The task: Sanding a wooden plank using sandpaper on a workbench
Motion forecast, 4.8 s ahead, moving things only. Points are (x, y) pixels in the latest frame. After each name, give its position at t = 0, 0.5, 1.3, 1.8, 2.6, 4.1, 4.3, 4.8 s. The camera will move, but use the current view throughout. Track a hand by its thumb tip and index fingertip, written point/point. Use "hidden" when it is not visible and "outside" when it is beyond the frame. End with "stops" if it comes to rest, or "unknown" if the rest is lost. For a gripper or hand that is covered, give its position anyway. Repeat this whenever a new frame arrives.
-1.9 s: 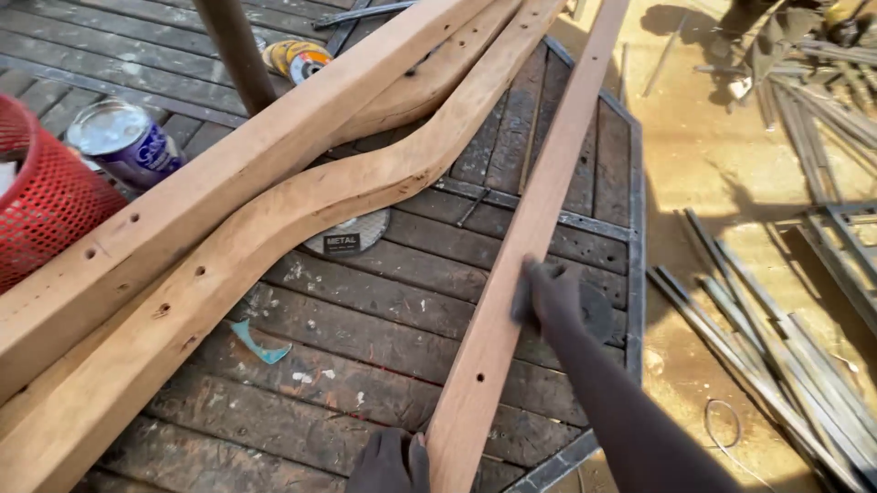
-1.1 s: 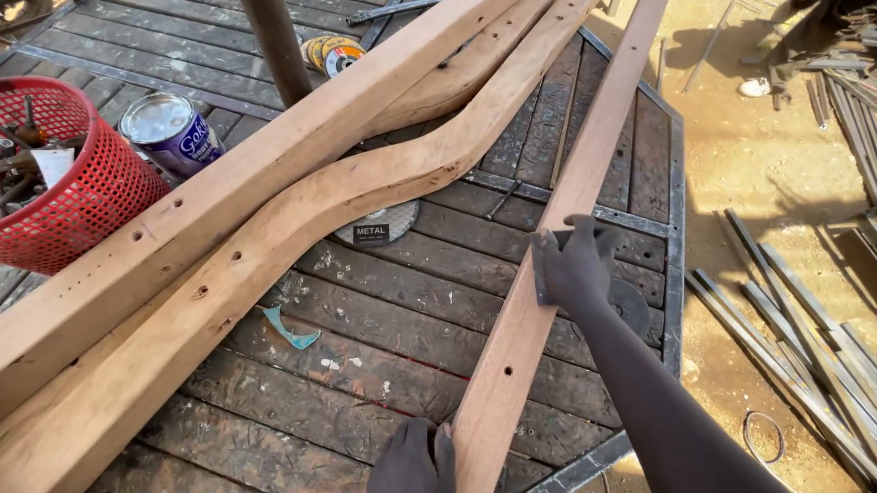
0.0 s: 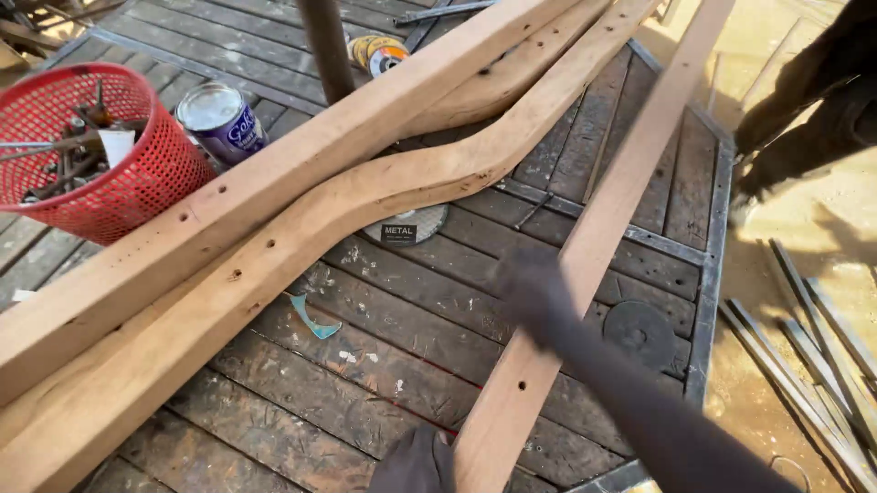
long straight wooden plank with drilled holes: (592, 246) (590, 254) (582, 242) (584, 250) (503, 400) (495, 370) (507, 356) (519, 345)
folded piece of dark sandpaper: (504, 290) hidden hidden hidden hidden outside hidden hidden
left hand: (442, 437)/(435, 446) (440, 447)/(432, 459) (435, 426)/(427, 438) (437, 448)/(430, 458) outside outside outside outside
right hand: (491, 272)/(512, 288) (495, 257)/(511, 263) (504, 281)/(514, 275) (508, 258)/(517, 266) outside outside outside outside

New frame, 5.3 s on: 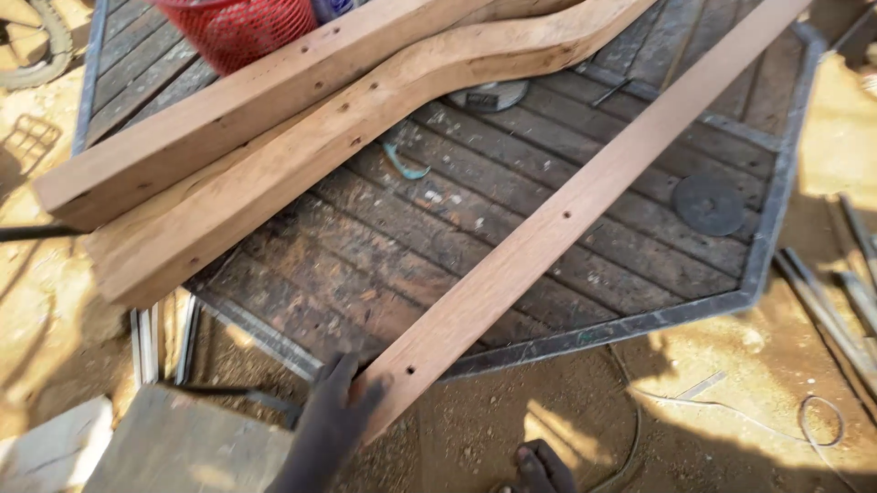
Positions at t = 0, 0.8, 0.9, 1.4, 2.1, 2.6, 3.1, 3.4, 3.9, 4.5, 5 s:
long straight wooden plank with drilled holes: (596, 188) (455, 309) (435, 323) (485, 314) (463, 304) (462, 300) (457, 297) (456, 302) (456, 304) (444, 317) (461, 296)
folded piece of dark sandpaper: hidden outside outside outside (366, 448) (359, 434) (363, 455) (340, 434) (334, 442) (344, 460) (349, 463)
left hand: (383, 379)/(379, 363) outside/(408, 477) outside/(370, 463) outside (328, 418)/(335, 425) (324, 400)/(334, 415) (333, 415)/(344, 416) (298, 399)/(326, 402) (298, 408)/(321, 426) (310, 420)/(330, 432) (314, 420)/(337, 439)
right hand: (520, 451)/(515, 469) (370, 443)/(347, 471) (330, 446)/(327, 441) (368, 363)/(395, 357) (348, 358)/(364, 353) (347, 354)/(364, 349) (346, 358)/(363, 351) (351, 358)/(366, 349) (349, 355)/(367, 346) stops

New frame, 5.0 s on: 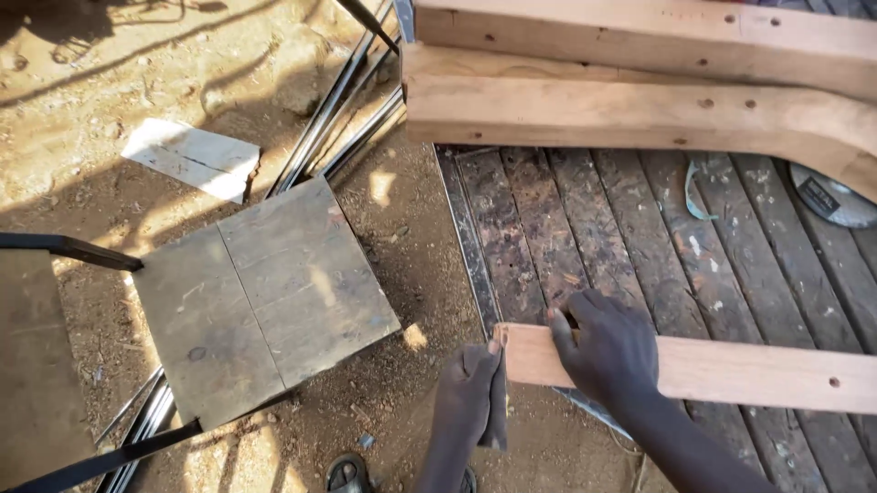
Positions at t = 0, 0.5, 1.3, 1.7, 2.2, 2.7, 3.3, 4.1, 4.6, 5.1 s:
long straight wooden plank with drilled holes: (713, 370) (724, 362) (721, 361) (699, 360) (683, 357) (691, 355) (687, 355) (665, 352) (676, 353) (689, 355)
folded piece of dark sandpaper: (495, 400) (501, 376) (508, 356) (503, 367) (487, 362) (477, 371) (474, 354) (476, 388) (497, 373) (501, 370)
left hand: (492, 344)/(494, 372) (506, 326)/(499, 349) (506, 302)/(506, 333) (497, 314)/(503, 342) (488, 309)/(488, 332) (469, 323)/(459, 324) (490, 335)/(461, 318) (468, 343)/(466, 345) (490, 320)/(472, 330) (502, 319)/(478, 332)
right hand: (555, 317)/(563, 320) (554, 306)/(565, 313) (556, 305)/(566, 309) (564, 306)/(571, 311) stops

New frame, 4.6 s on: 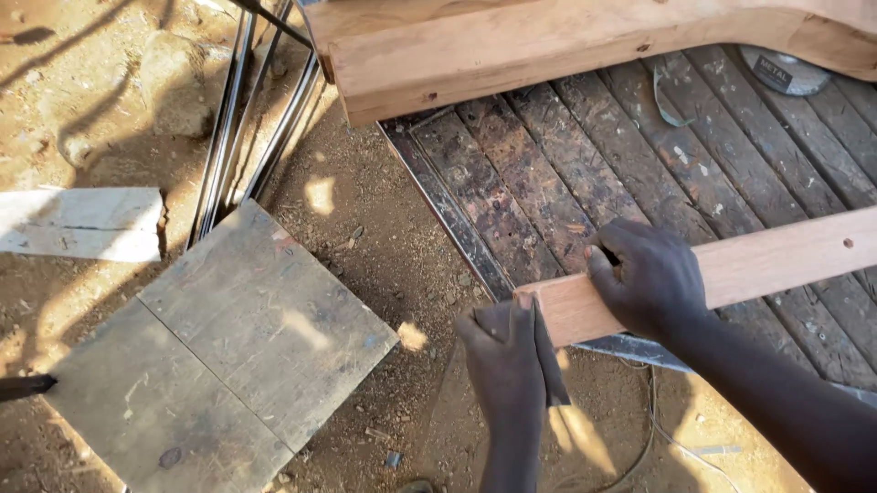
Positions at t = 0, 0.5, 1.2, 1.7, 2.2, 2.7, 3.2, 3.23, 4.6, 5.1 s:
long straight wooden plank with drilled holes: (733, 270) (747, 268) (748, 270) (761, 268) (759, 269) (753, 269) (755, 269) (763, 274) (754, 273) (751, 273)
folded piece of dark sandpaper: (545, 356) (552, 352) (557, 331) (566, 365) (558, 359) (541, 346) (562, 384) (563, 388) (522, 415) (550, 391)
left hand: (520, 299)/(497, 315) (535, 295)/(508, 316) (540, 271)/(519, 292) (545, 310)/(524, 330) (529, 300)/(525, 327) (518, 288)/(518, 312) (537, 323)/(528, 345) (535, 314)/(525, 336) (491, 364)/(483, 383) (523, 335)/(522, 356)
right hand: (597, 257)/(596, 256) (594, 258)/(605, 260) (593, 259)/(601, 262) (596, 255)/(604, 257) (596, 256)/(603, 257) (593, 256)/(593, 250) (596, 255)/(604, 255) (596, 256)/(604, 257) (598, 257)/(611, 266) (598, 258)/(614, 269)

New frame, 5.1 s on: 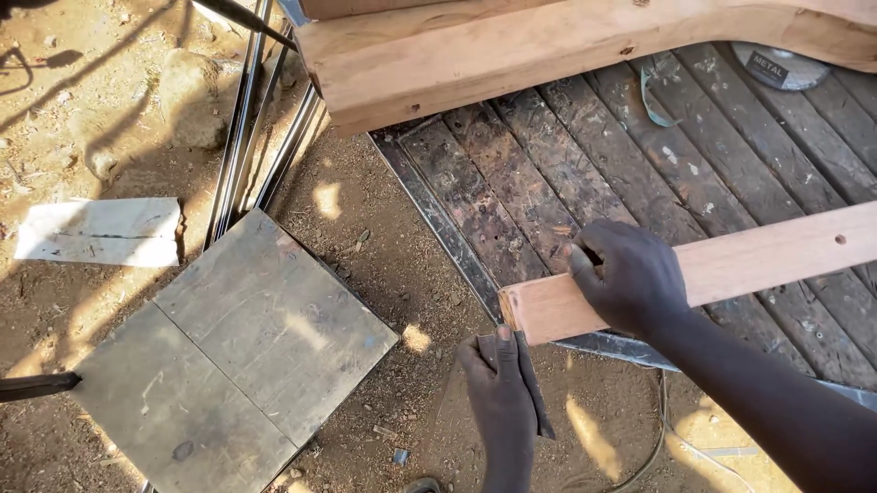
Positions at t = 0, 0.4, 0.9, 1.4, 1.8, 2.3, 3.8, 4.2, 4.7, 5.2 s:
long straight wooden plank with drilled holes: (722, 266) (728, 272) (732, 299) (739, 262) (727, 261) (726, 228) (732, 215) (728, 220) (722, 226) (719, 220)
folded piece of dark sandpaper: (529, 383) (500, 439) (466, 470) (482, 460) (520, 375) (528, 327) (527, 315) (502, 304) (499, 305) (509, 253)
left hand: (502, 330)/(503, 351) (479, 393)/(471, 414) (449, 436)/(437, 459) (465, 432)/(454, 457) (484, 335)/(482, 346) (499, 281)/(497, 298) (493, 264)/(497, 289) (462, 275)/(455, 283) (480, 295)/(466, 299) (547, 235)/(545, 229)
right hand: (575, 253)/(591, 265) (558, 259)/(564, 259) (541, 369)/(537, 298) (537, 264)/(550, 264) (544, 269)/(557, 272) (537, 238)/(556, 242) (536, 232)/(547, 228) (538, 228)/(552, 231) (541, 228)/(555, 235) (547, 213)/(555, 227)

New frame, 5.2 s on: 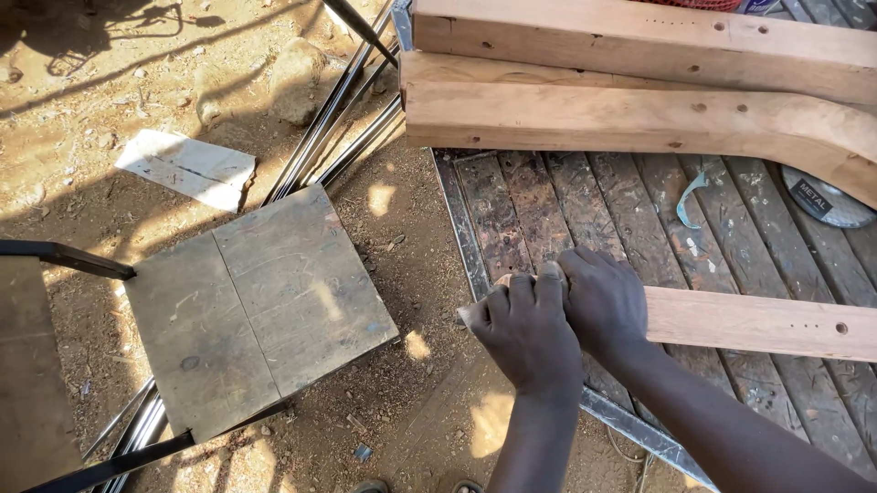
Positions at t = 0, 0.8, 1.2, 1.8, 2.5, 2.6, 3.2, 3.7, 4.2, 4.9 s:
folded piece of dark sandpaper: (510, 288) (545, 244) (543, 239) (519, 237) (491, 342) (491, 340) (487, 279) (483, 314) (482, 299) (522, 241)
left hand: (547, 283)/(547, 277) (542, 247)/(533, 233) (577, 250)/(502, 222) (533, 237)/(510, 234) (473, 290)/(473, 309) (469, 290)/(470, 310) (493, 261)/(486, 275) (476, 292)/(469, 313) (494, 286)/(483, 306) (516, 234)/(527, 234)
right hand: (555, 265)/(561, 281) (547, 281)/(559, 284) (551, 283)/(559, 283) (539, 274)/(547, 249) (546, 282)/(547, 272) (546, 282)/(547, 272) (541, 272)/(550, 281) (539, 272)/(548, 267) (540, 278)/(549, 265) (563, 250)/(558, 274)

